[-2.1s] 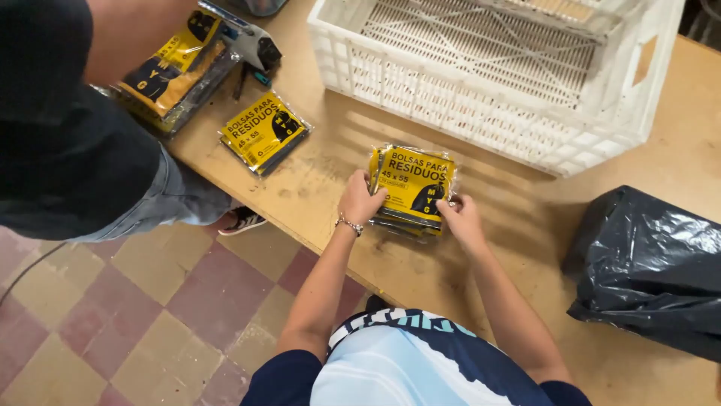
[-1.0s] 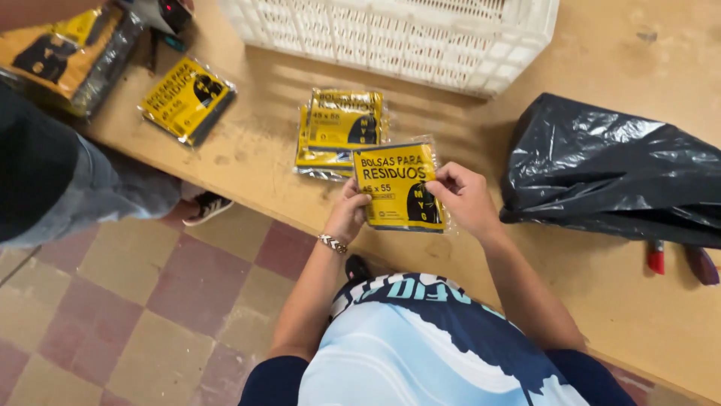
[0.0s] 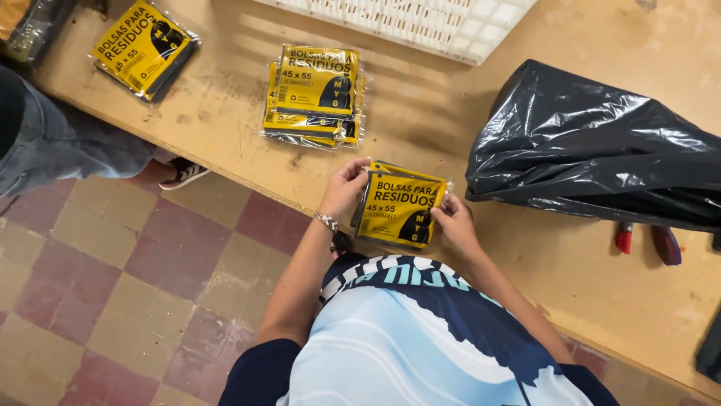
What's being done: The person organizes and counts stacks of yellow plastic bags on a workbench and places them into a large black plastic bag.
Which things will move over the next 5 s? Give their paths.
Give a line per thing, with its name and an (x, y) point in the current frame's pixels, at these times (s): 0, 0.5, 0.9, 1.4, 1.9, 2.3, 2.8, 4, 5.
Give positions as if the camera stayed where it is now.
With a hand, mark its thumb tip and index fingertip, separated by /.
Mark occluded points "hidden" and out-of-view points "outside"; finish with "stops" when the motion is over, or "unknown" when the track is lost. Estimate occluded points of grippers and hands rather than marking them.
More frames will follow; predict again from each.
yellow packet of trash bags: (401, 208) (402, 204) (402, 203) (409, 207) (403, 183) (400, 181) (401, 180) hidden hidden
yellow packet of trash bags: (319, 80) (319, 80) (319, 80) (319, 80) (319, 80) (319, 80) (315, 92) (396, 175) (388, 171)
left hand: (370, 179)/(374, 163) (374, 166)/(376, 159) (375, 152)/(374, 152) (366, 155)/(385, 155) (369, 191)/(365, 177) (339, 149)/(340, 138) (287, 100)/(277, 100) (369, 173)/(363, 153) (290, 98)/(282, 85)
right hand: (422, 208)/(433, 192) (425, 206)/(432, 190) (426, 205)/(435, 188) (416, 197)/(417, 196) (430, 183)/(430, 180) (429, 172)/(445, 151) (335, 105)/(346, 95) (431, 177)/(444, 160) (311, 99)/(317, 92)

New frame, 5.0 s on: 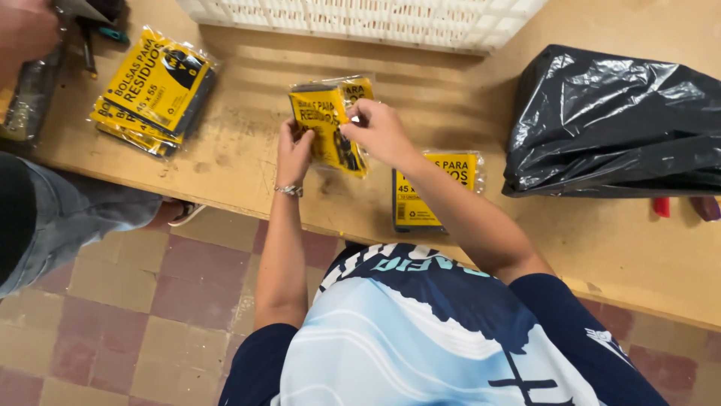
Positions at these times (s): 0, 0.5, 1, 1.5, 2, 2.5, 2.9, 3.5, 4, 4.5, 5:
yellow packet of trash bags: (329, 130) (437, 189) (438, 191) hidden hidden hidden hidden hidden hidden hidden hidden
yellow packet of trash bags: (356, 95) (356, 95) (362, 124) (493, 195) (443, 200) (376, 190) (357, 191) (413, 234) (413, 234) hidden hidden
yellow packet of trash bags: (161, 81) (161, 81) (161, 81) (161, 81) (161, 81) (161, 81) (159, 70) (297, 159) (365, 184) (446, 195) (446, 194)
left hand: (316, 130)/(303, 117) (406, 194)/(396, 180) (321, 123)/(315, 117) (411, 181)/(398, 162) (403, 188)/(383, 165) (143, 82)/(114, 120) (154, 95)/(139, 99) (281, 171)/(260, 155) (354, 185)/(355, 163) (417, 194)/(406, 168) (372, 169)/(359, 166)
right hand: (345, 131)/(350, 122) (474, 179)/(478, 176) (456, 171)/(466, 149) (460, 159)/(469, 165) (464, 182)/(482, 170) (440, 190)/(450, 169) (416, 185)/(416, 167) (343, 149)/(343, 136) (371, 187)/(388, 190) (485, 197)/(486, 199) (486, 197)/(484, 192)

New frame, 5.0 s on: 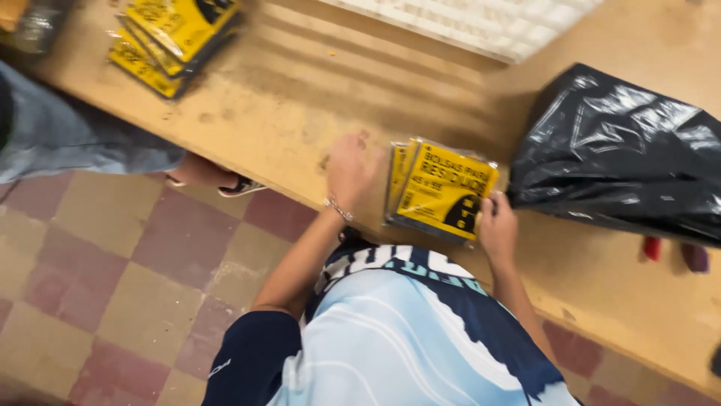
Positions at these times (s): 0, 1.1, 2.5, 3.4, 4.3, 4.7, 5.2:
yellow packet of trash bags: (447, 189) (443, 207) hidden hidden hidden hidden hidden
stack of yellow trash bag packets: (180, 19) (429, 123) (462, 187) (462, 187) (434, 199) (418, 223) (639, 264)
large black plastic bag: (620, 156) (620, 156) (663, 167) (655, 160) stops
left hand: (379, 148)/(367, 143) (385, 139)/(376, 122) (627, 184)/(653, 156) (391, 174)/(365, 161) (441, 190)/(425, 163) (413, 216)/(381, 190) (593, 242)/(573, 206)
right hand: (486, 199)/(484, 195) (490, 167)/(492, 144) (696, 192)/(716, 195) (483, 233)/(493, 194) (428, 209)/(424, 223) (408, 221)/(424, 212) (607, 258)/(613, 208)

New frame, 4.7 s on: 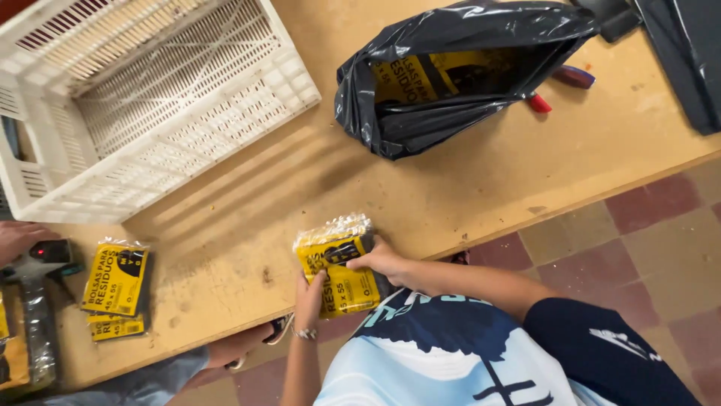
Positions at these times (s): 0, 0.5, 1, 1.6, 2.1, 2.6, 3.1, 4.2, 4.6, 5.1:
stack of yellow trash bag packets: (340, 268) (437, 181) (484, 45) (445, 63) (381, 72) (378, 72) (383, 73) (433, 45) (392, 63) (392, 60)
large black plastic bag: (456, 77) (456, 77) (440, 69) (409, 66) (409, 61) (416, 54) (405, 64) (389, 71) (384, 66) (394, 68)
left hand: (336, 265)/(312, 264) (406, 192)/(384, 178) (491, 91)/(454, 112) (329, 8)/(323, 5) (356, 47)/(336, 67) (347, 17)/(353, 28) (445, 103)/(424, 65) (452, 76)/(444, 82) (437, 87)/(435, 63) (521, 34)/(521, 19)
right hand: (341, 270)/(355, 249) (431, 190)/(422, 147) (475, 40)/(474, 41) (439, 53)/(443, 58) (381, 64)/(389, 62) (381, 78)/(386, 70) (379, 62)/(392, 53) (459, 56)/(474, 32) (523, 52)/(519, 19) (541, 117)/(537, 99)

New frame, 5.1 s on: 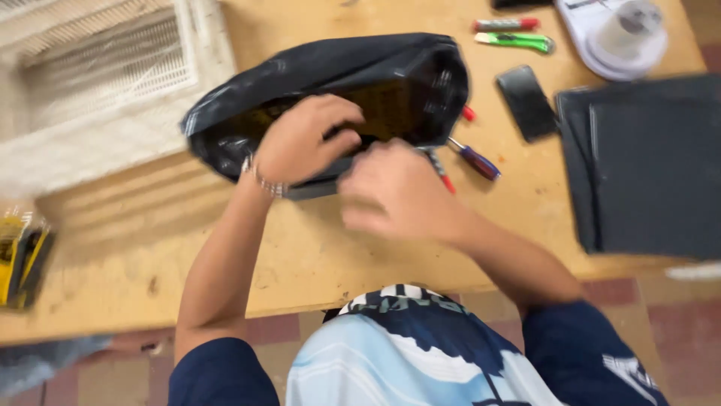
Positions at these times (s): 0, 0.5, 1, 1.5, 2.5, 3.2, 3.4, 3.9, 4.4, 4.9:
stack of yellow trash bag packets: (18, 259) (18, 259) (18, 259) (18, 259) (27, 273) (188, 276) (194, 281) (197, 281) (167, 289) (220, 287)
large black plastic bag: (332, 111) (389, 112) stops
left hand: (359, 136)/(364, 120) (295, 289)/(299, 280) (243, 314)/(232, 302) (70, 313)/(48, 322) (10, 303)/outside (157, 320)/(135, 305) (147, 306)/(148, 308) (143, 296)/(136, 293) (131, 300)/(126, 290) (183, 297)/(165, 297)
right hand: (340, 224)/(360, 201) (358, 283)/(356, 272) (274, 295)/(268, 279) (137, 252)/(138, 231) (31, 275)/(44, 258) (198, 295)/(208, 261) (212, 292)/(214, 258) (202, 266)/(202, 261) (118, 284)/(119, 278) (220, 277)/(228, 267)

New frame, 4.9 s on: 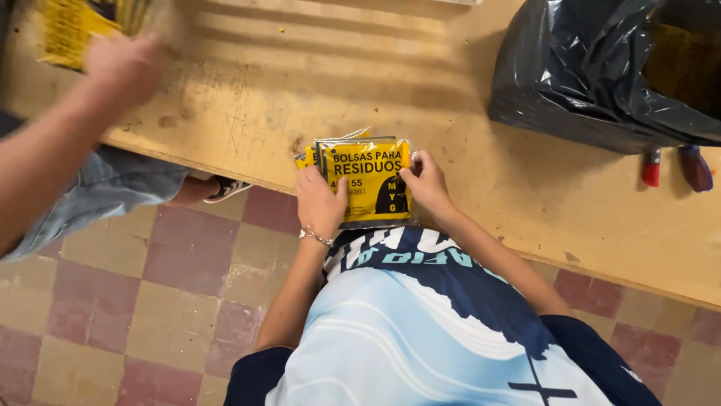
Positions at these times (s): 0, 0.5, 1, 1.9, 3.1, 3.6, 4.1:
stack of yellow trash bag packets: (363, 180) (367, 189) (367, 197) (374, 194) (354, 168) (370, 154) (365, 158)
bunch of yellow trash bag packets: (90, 28) (90, 28) (90, 28) (90, 28) (90, 28) (191, 69) (226, 11)
left hand: (343, 178)/(320, 170) (360, 204)/(332, 187) (352, 220)/(346, 203) (363, 193)/(344, 181) (349, 183)/(326, 170) (189, 77)/(159, 97) (221, 40)/(188, 8)
right hand: (396, 175)/(407, 168) (411, 187)/(421, 186) (411, 198)/(424, 194) (402, 189)/(410, 175) (383, 149)/(387, 145) (405, 143)/(415, 127) (408, 123)/(417, 109)

